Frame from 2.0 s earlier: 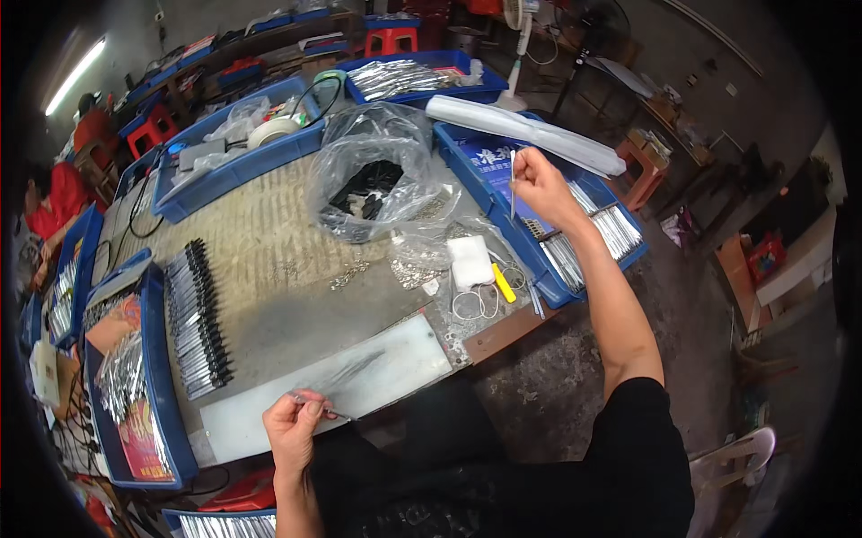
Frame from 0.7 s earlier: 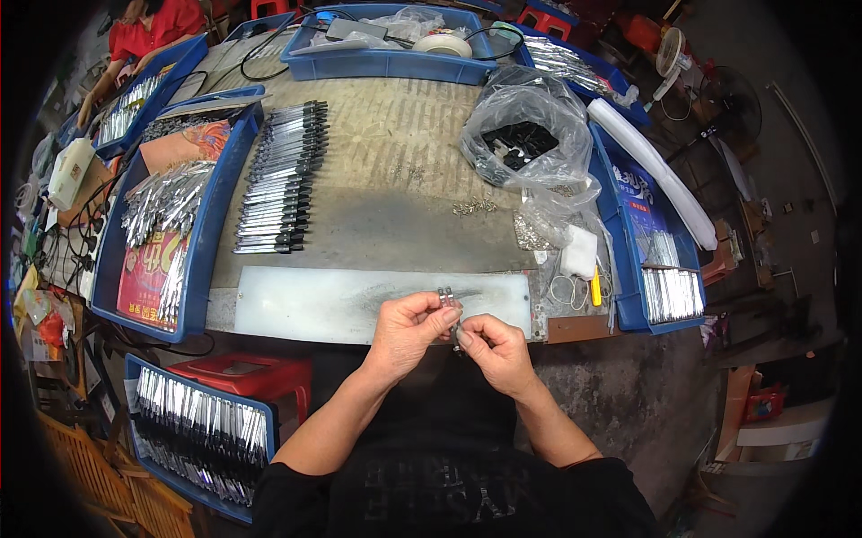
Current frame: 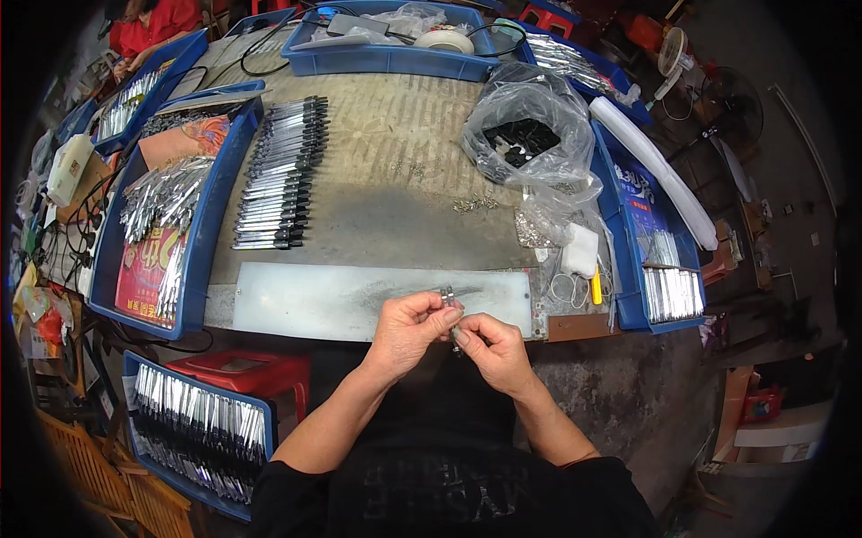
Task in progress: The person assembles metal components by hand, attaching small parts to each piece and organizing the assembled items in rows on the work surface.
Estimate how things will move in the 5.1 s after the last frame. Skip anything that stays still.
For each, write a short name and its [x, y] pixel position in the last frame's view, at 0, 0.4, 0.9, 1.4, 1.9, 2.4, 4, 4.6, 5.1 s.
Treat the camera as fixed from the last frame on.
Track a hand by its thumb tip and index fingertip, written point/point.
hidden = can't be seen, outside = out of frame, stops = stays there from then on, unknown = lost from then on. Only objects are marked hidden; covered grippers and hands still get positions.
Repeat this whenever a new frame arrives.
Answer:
slim silver metal leg: [448, 317] [448, 319] [449, 317] [449, 318] [448, 320] [454, 352] [440, 292] [444, 299] [447, 316]
slim silver metal leg: [455, 317] [455, 319] [456, 317] [456, 318] [453, 320] [460, 347] [441, 286] [445, 294] [447, 311]
black plastic head cap: hidden hidden hidden hidden hidden hidden hidden [491, 262] [474, 305]
right hand: [457, 333]/[457, 329] [458, 331]/[456, 331] [458, 332]/[456, 330] [457, 333]/[457, 331] [454, 332]/[454, 332] [464, 347]/[469, 342] [520, 151]/[513, 138] [506, 240]/[503, 248] [491, 289]/[489, 296]

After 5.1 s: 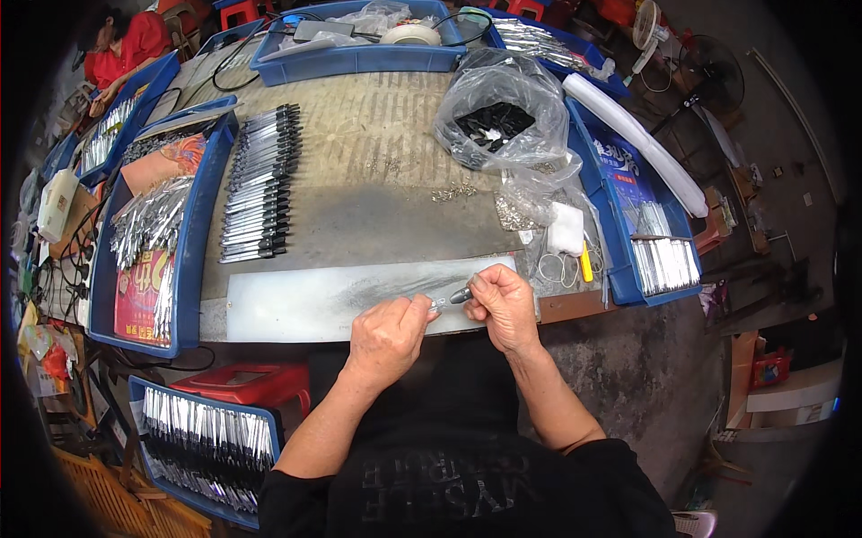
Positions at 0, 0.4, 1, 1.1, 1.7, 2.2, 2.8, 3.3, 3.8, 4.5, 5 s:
black plastic head cap: [461, 295] [457, 301] [449, 317] [447, 324] [452, 327] [449, 328] [452, 311] [439, 290] stops
left hand: [433, 311]/[421, 309] [435, 314]/[422, 313] [439, 324]/[427, 317] [440, 327]/[429, 319] [442, 334]/[430, 323] [437, 335]/[429, 325] [440, 319]/[429, 308] [428, 299]/[416, 295] stops
right hand: [475, 276]/[475, 284] [475, 285]/[474, 292] [461, 306]/[461, 313] [457, 314]/[458, 319] [452, 335]/[451, 312] [453, 338]/[451, 318] [455, 320]/[452, 298] [487, 226]/[485, 217] [481, 188]/[481, 185] stops

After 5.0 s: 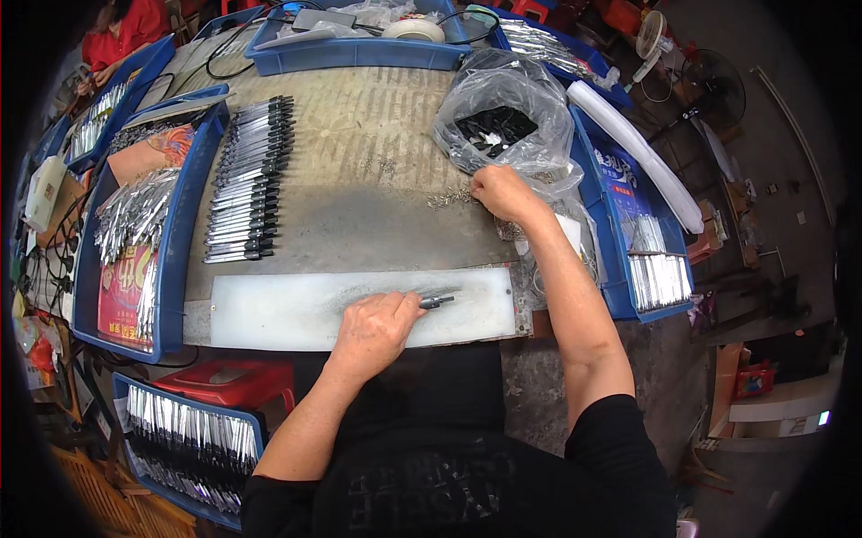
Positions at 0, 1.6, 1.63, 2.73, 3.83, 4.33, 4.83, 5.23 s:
right hand: [483, 192]/[478, 191] [478, 215]/[476, 212] [479, 216]/[476, 212] [459, 212]/[460, 209] [439, 298]/[436, 293] [445, 299]/[443, 291] [443, 301]/[438, 292] [437, 294]/[444, 297]

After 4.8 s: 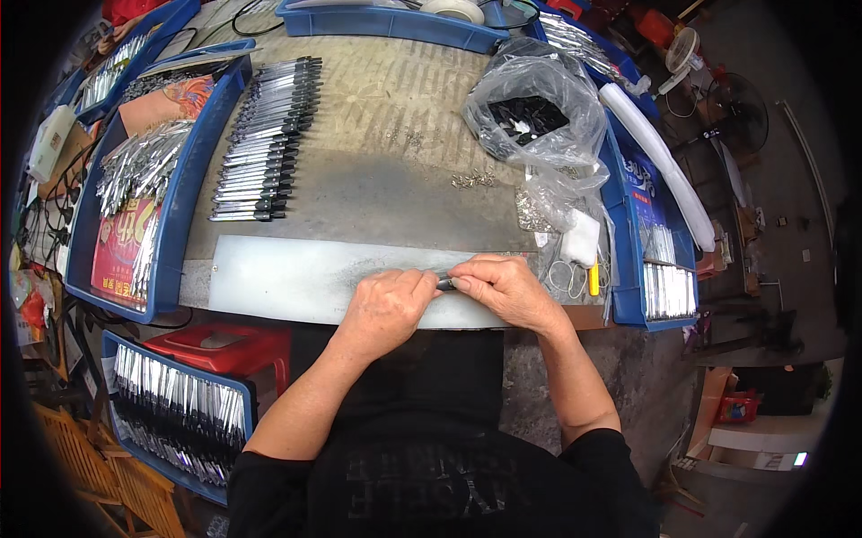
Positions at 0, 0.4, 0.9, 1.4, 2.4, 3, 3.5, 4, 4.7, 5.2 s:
black plastic head cap: [446, 284] [444, 284] [446, 283] [448, 283] [444, 282] [445, 282] [447, 281] [440, 282] [370, 226] [286, 139]
right hand: [459, 283]/[454, 273] [452, 276]/[458, 280] [498, 186]/[500, 182] [502, 186]/[501, 187] [459, 282]/[461, 279] [460, 284]/[463, 281] [461, 290]/[468, 280] [447, 282]/[447, 273] [456, 273]/[456, 269] [453, 280]/[452, 276]

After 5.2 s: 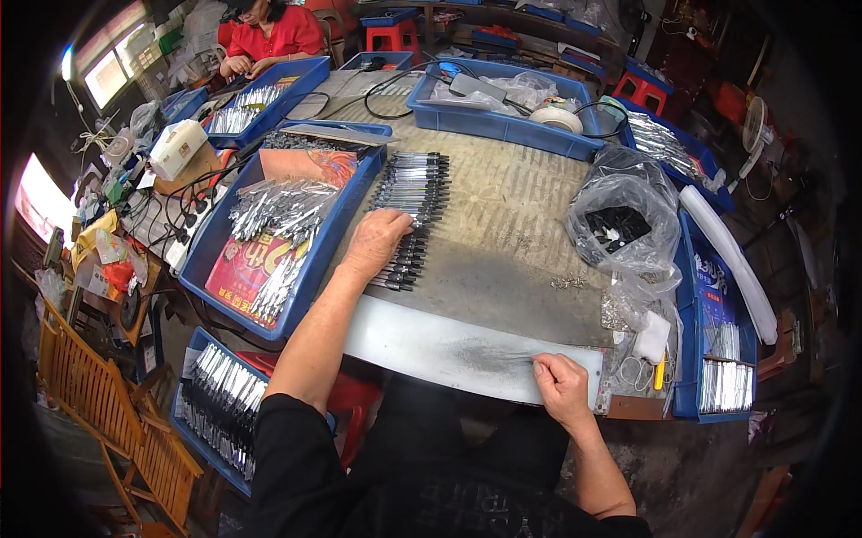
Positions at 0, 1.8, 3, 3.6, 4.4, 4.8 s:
slim silver metal leg: hidden hidden [519, 366] [491, 359] [493, 363] [489, 366]
left hand: [410, 230]/[409, 221] [265, 258]/[266, 255] [529, 357]/[526, 358] [494, 351]/[491, 354] [496, 355]/[491, 357] [491, 357]/[485, 359]
right hand: [539, 364]/[539, 360] [544, 361]/[543, 357] [522, 389]/[519, 399] [701, 320]/[700, 318] [677, 335]/[677, 333] [676, 328]/[675, 329]

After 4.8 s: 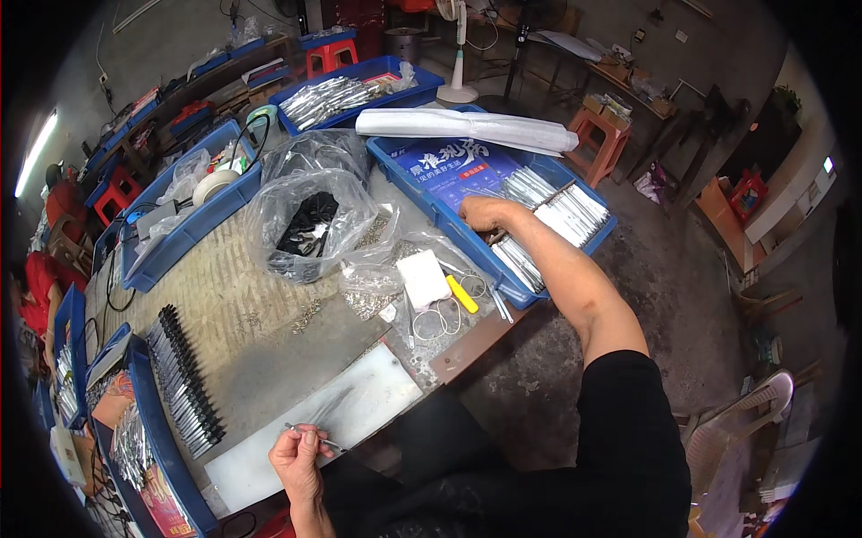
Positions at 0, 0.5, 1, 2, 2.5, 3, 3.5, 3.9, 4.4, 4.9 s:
slim silver metal leg: [317, 437] [318, 438] [321, 439] [335, 428] [344, 433] [349, 431] stops
slim silver metal leg: hidden hidden [459, 187] [347, 432] [350, 429] stops
left hand: [311, 430]/[309, 435] [314, 432]/[313, 437] [314, 433]/[314, 438] [329, 426]/[335, 420] [337, 429]/[346, 428] [344, 427]/[351, 419] [341, 426]/[350, 423] [344, 426]/[351, 417] stops
right hand: [465, 232]/[467, 231] [463, 231]/[466, 228] [475, 203]/[481, 207] [365, 441]/[366, 431] [365, 436]/[365, 434] stops

